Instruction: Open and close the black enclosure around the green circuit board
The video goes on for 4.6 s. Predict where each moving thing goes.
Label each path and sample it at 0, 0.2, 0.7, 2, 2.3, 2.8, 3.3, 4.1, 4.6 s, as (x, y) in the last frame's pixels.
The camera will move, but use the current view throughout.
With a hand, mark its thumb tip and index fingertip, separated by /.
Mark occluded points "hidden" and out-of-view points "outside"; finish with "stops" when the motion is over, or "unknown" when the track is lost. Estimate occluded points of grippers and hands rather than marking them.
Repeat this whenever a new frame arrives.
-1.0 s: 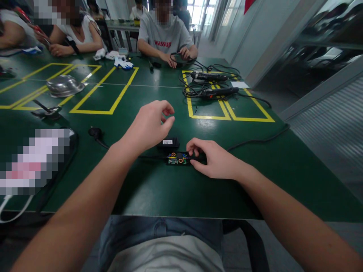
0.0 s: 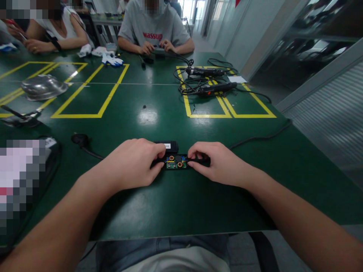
black enclosure lid with white label: (167, 147) (167, 147) (167, 147) (177, 159) (177, 159) (179, 155) (169, 145) stops
left hand: (159, 163)/(156, 166) (160, 163)/(156, 166) (158, 164)/(155, 166) (168, 167)/(178, 157) (169, 168)/(179, 157) (171, 162)/(179, 153) (164, 154)/(162, 154) (156, 165)/(159, 168) (165, 149)/(172, 142)
right hand: (190, 163)/(190, 163) (189, 163)/(191, 163) (193, 162)/(193, 164) (188, 170)/(183, 153) (187, 168)/(184, 159) (187, 167)/(190, 150) (192, 162)/(192, 161) (194, 161)/(194, 164) (194, 163)/(192, 160)

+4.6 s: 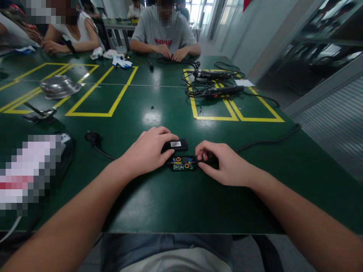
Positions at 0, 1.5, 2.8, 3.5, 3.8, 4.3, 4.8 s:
black enclosure lid with white label: (176, 144) (184, 161) (178, 149) (178, 149) (178, 149) (178, 149) (182, 146)
left hand: (171, 148)/(178, 142) (178, 169)/(185, 160) (168, 164)/(166, 167) (166, 167)/(164, 169) (166, 167)/(164, 170) (171, 158)/(169, 156) (172, 153)/(179, 145)
right hand: (200, 163)/(198, 160) (194, 169)/(191, 160) (198, 164)/(199, 165) (201, 164)/(202, 167) (201, 164)/(202, 168) (199, 164)/(201, 163) (199, 160)/(193, 145)

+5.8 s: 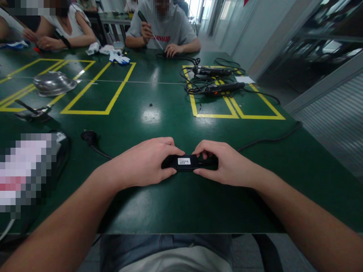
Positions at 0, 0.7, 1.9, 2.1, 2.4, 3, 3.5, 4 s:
black enclosure lid with white label: (184, 161) (178, 146) (178, 145) (178, 145) (178, 145) (181, 142) (184, 161) (184, 161)
left hand: (173, 170)/(185, 160) (169, 150)/(173, 148) (162, 164)/(164, 167) (162, 165)/(163, 166) (163, 164)/(165, 166) (173, 148)/(180, 140) (175, 168)/(184, 159) (177, 169)/(184, 158)
right hand: (195, 171)/(196, 162) (198, 164)/(199, 161) (201, 163)/(202, 166) (200, 163)/(202, 166) (200, 163)/(201, 165) (203, 162)/(194, 146) (195, 170)/(193, 162) (195, 170)/(194, 160)

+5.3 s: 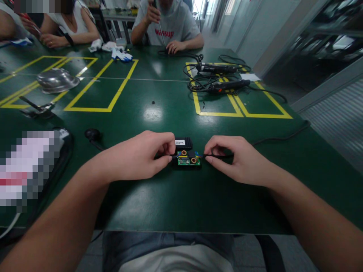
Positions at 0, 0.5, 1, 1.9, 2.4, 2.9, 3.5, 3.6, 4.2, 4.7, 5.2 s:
black enclosure lid with white label: (180, 143) (180, 143) (180, 143) (183, 141) (186, 158) (181, 141) (181, 144) (181, 144) (181, 144) (182, 143) (187, 152)
left hand: (171, 160)/(169, 160) (166, 164)/(164, 168) (165, 162)/(164, 165) (174, 150)/(184, 140) (177, 166)/(188, 156) (173, 148)/(176, 142) (170, 163)/(168, 164) (170, 162)/(167, 163) (167, 162)/(167, 163) (175, 146)/(182, 144) (177, 160)/(185, 150)
right hand: (205, 159)/(206, 160) (203, 162)/(205, 166) (202, 161)/(205, 165) (207, 153)/(203, 148) (198, 166)/(193, 158) (200, 162)/(199, 148) (199, 162)/(200, 162) (201, 160)/(201, 161) (203, 161)/(203, 163) (203, 161)/(202, 161) (202, 162)/(196, 144)

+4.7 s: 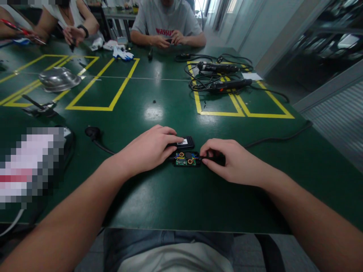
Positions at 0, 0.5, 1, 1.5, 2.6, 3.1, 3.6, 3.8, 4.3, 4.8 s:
black enclosure lid with white label: (183, 142) (188, 152) (188, 157) (184, 142) (180, 143) (180, 143) (187, 157) (187, 157) (184, 144) (182, 143)
left hand: (176, 145)/(183, 143) (178, 159)/(186, 149) (180, 165)/(188, 155) (177, 150)/(181, 142) (165, 160)/(170, 163) (175, 146)/(181, 142) (178, 165)/(188, 155) (179, 166)/(188, 156) (176, 152)/(181, 144) (172, 162)/(169, 160)
right hand: (204, 161)/(202, 160) (203, 161)/(197, 143) (198, 165)/(196, 157) (198, 165)/(200, 147) (201, 159)/(203, 162) (201, 161)/(199, 155) (199, 164)/(196, 153) (198, 166)/(197, 157) (196, 164)/(199, 144) (199, 160)/(201, 160)

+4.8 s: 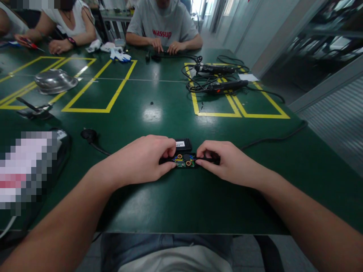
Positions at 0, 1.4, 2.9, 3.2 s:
black enclosure lid with white label: (180, 145) (180, 145) (186, 158) (186, 155)
left hand: (170, 164)/(167, 161) (166, 160)/(167, 164) (175, 166)/(190, 156) (177, 164)/(188, 152)
right hand: (197, 161)/(199, 161) (199, 161)/(199, 162) (195, 168)/(193, 158) (195, 166)/(193, 151)

